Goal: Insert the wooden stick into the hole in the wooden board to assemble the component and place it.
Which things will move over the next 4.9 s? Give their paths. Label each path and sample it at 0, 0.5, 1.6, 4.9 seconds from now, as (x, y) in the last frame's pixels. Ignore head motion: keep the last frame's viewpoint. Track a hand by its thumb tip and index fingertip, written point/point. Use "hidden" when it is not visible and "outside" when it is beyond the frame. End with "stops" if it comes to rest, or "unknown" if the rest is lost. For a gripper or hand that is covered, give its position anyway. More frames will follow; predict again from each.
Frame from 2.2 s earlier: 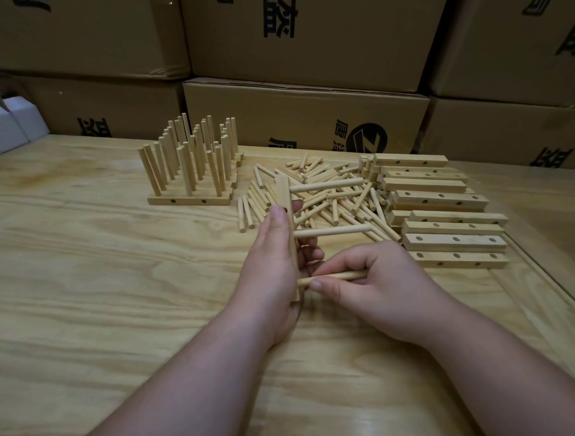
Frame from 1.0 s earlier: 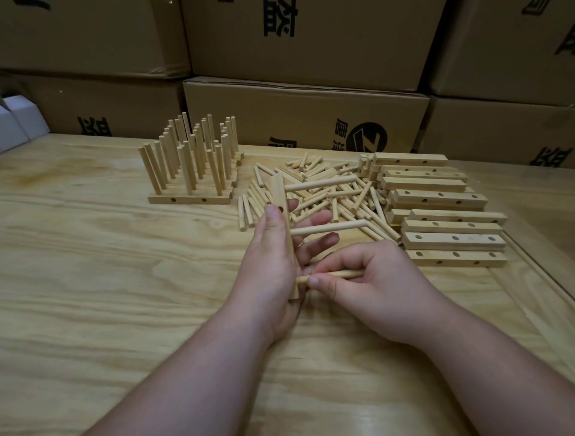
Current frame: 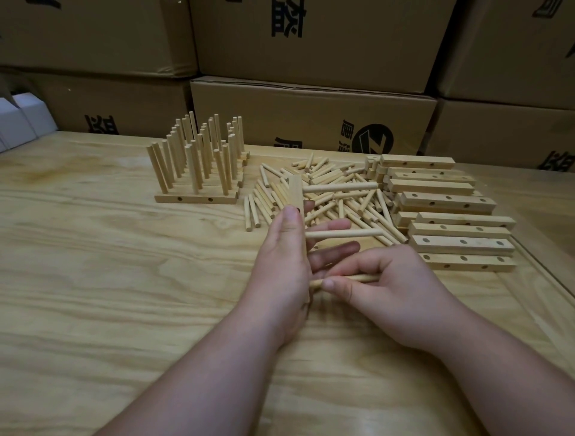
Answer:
wooden board with two pegs: (301, 236) (292, 235) (298, 237) (196, 204)
wooden stick: (346, 280) (342, 270) (341, 281) (222, 176)
left hand: (286, 202)/(315, 201) (274, 201)/(306, 196) (282, 206)/(314, 213) unknown
right hand: (321, 284)/(321, 284) (321, 272)/(319, 275) (314, 283)/(314, 283) unknown

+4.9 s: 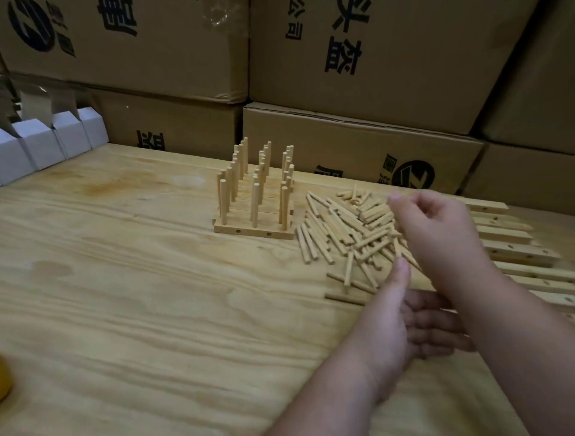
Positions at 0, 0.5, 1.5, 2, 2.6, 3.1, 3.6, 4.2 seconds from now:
wooden board with holes: (571, 330) (571, 330) (547, 332) (536, 333) (526, 316) (422, 280) (371, 271) (401, 286)
wooden stick: (351, 283) (351, 283) (351, 283) (351, 283) (351, 283) hidden hidden (425, 284)
wooden stick: (348, 299) (348, 299) (348, 299) (348, 299) (348, 299) (370, 305) (394, 312) (430, 290)

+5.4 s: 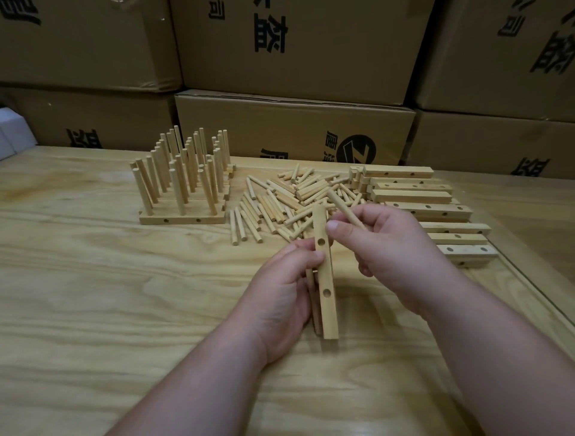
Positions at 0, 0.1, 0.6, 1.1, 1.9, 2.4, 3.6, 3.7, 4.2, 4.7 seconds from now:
wooden board with holes: (325, 271) (320, 273) (300, 286) (304, 291) (304, 304) (303, 306) (302, 307) (301, 306) (303, 310) (257, 279)
wooden stick: (347, 211) (341, 220) (339, 224) (339, 237) (338, 245) (349, 246) (332, 249) (329, 249) (334, 251) (237, 209)
left hand: (327, 253)/(334, 238) (319, 244)/(338, 234) (294, 221)/(321, 240) (314, 232)/(316, 243) (313, 235)/(323, 250) (312, 236)/(325, 252) (296, 227)/(322, 262) (295, 228)/(320, 263) (300, 229)/(321, 265) (216, 235)/(244, 238)
right hand: (325, 222)/(326, 225) (319, 232)/(321, 233) (339, 219)/(337, 226) (336, 233)/(339, 239) (324, 238)/(336, 252) (320, 240)/(334, 255) (325, 234)/(359, 271) (322, 234)/(359, 271) (324, 227)/(359, 266) (317, 256)/(308, 233)

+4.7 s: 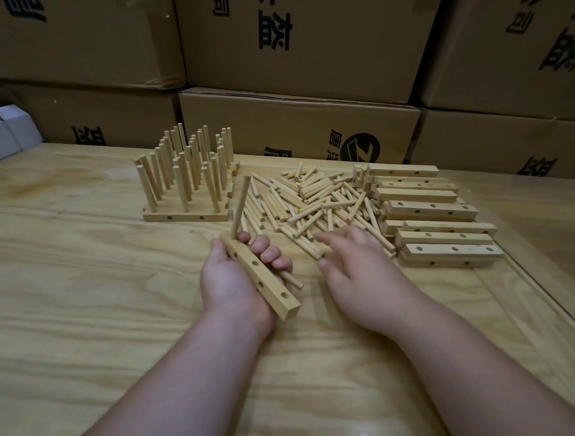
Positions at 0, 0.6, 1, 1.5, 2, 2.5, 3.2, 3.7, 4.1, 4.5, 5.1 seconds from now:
wooden board with holes: (261, 277) (271, 280) (272, 277) (278, 280) (279, 284) (289, 288) (291, 291) (291, 292) (292, 292) (293, 292) (278, 282)
wooden stick: (241, 207) (263, 209) (274, 206) (293, 210) (299, 215) (313, 220) (319, 226) (320, 226) (321, 226) (320, 226) (274, 207)
wooden stick: (301, 245) (312, 263) (316, 236) (316, 258) (314, 261) (319, 270) (330, 276) (331, 275) (330, 275) (330, 274) (300, 240)
wooden stick: (290, 279) (290, 279) (290, 279) (290, 279) (290, 279) (290, 279) (290, 279) (290, 279) (290, 279) (290, 279) (303, 287)
left hand: (220, 233)/(247, 236) (230, 225)/(257, 237) (237, 216)/(270, 227) (250, 213)/(284, 225) (253, 213)/(285, 223) (266, 213)/(297, 240) (268, 217)/(299, 254) (269, 217)/(300, 251) (270, 217)/(301, 250) (267, 217)/(299, 250) (238, 221)/(270, 237)
right hand: (320, 255)/(312, 231) (327, 264)/(330, 266) (348, 245)/(347, 236) (343, 251)/(342, 238) (339, 251)/(338, 242) (321, 258)/(324, 257) (295, 276)/(304, 289) (296, 279)/(315, 297) (297, 278)/(314, 295) (295, 276)/(311, 293) (300, 275)/(307, 300)

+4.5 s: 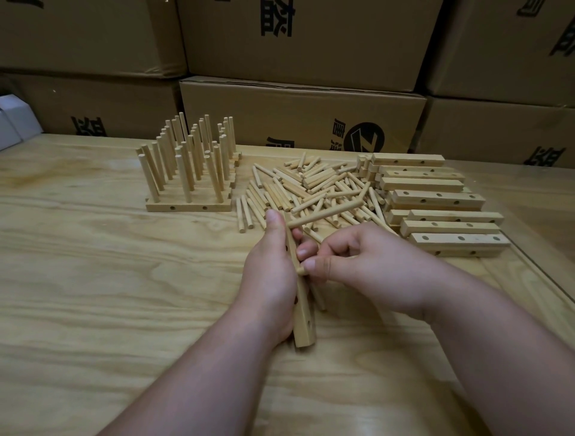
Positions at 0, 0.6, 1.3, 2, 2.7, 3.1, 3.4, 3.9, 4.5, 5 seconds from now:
wooden board with holes: (298, 280) (283, 271) (280, 265) (281, 266) (272, 257) (267, 233) (199, 197) hidden hidden hidden
wooden stick: (325, 214) (279, 196) (288, 195) (296, 198) (252, 192) (261, 174) (166, 141) hidden hidden hidden
wooden stick: (336, 263) (305, 229) (314, 236) (318, 244) (292, 218) (298, 200) (216, 158) hidden hidden hidden
wooden stick: (318, 296) (309, 275) (329, 285) (331, 299) (330, 247) (332, 226) (256, 172) hidden hidden hidden
left hand: (271, 206)/(304, 239) (242, 210)/(275, 226) (241, 201)/(278, 203) (241, 199)/(285, 199) (217, 216)/(257, 217) (228, 211)/(279, 210) (241, 215)/(301, 209) unknown
right hand: (300, 264)/(317, 281) (305, 263)/(312, 288) (353, 288)/(347, 289) (349, 294)/(352, 295) (306, 281)/(311, 270) (301, 264)/(314, 268) (244, 208)/(254, 213) unknown

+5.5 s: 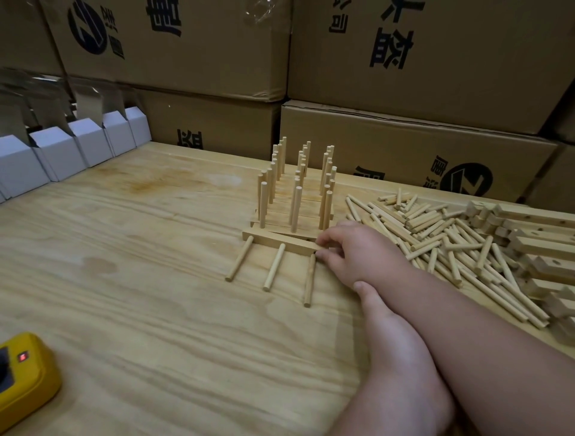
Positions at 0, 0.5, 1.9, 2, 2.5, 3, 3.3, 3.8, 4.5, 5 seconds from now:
wooden board with holes: hidden hidden (285, 254) (285, 254) (285, 254) (288, 251) (290, 249) (294, 245) stops
wooden stick: hidden hidden (251, 218) (251, 218) (251, 218) (255, 217) (257, 215) (262, 213) stops
wooden stick: hidden hidden (287, 225) (287, 225) (287, 225) (290, 223) (293, 221) (298, 218) stops
wooden stick: (309, 280) (309, 280) hidden hidden hidden hidden hidden (332, 222) stops

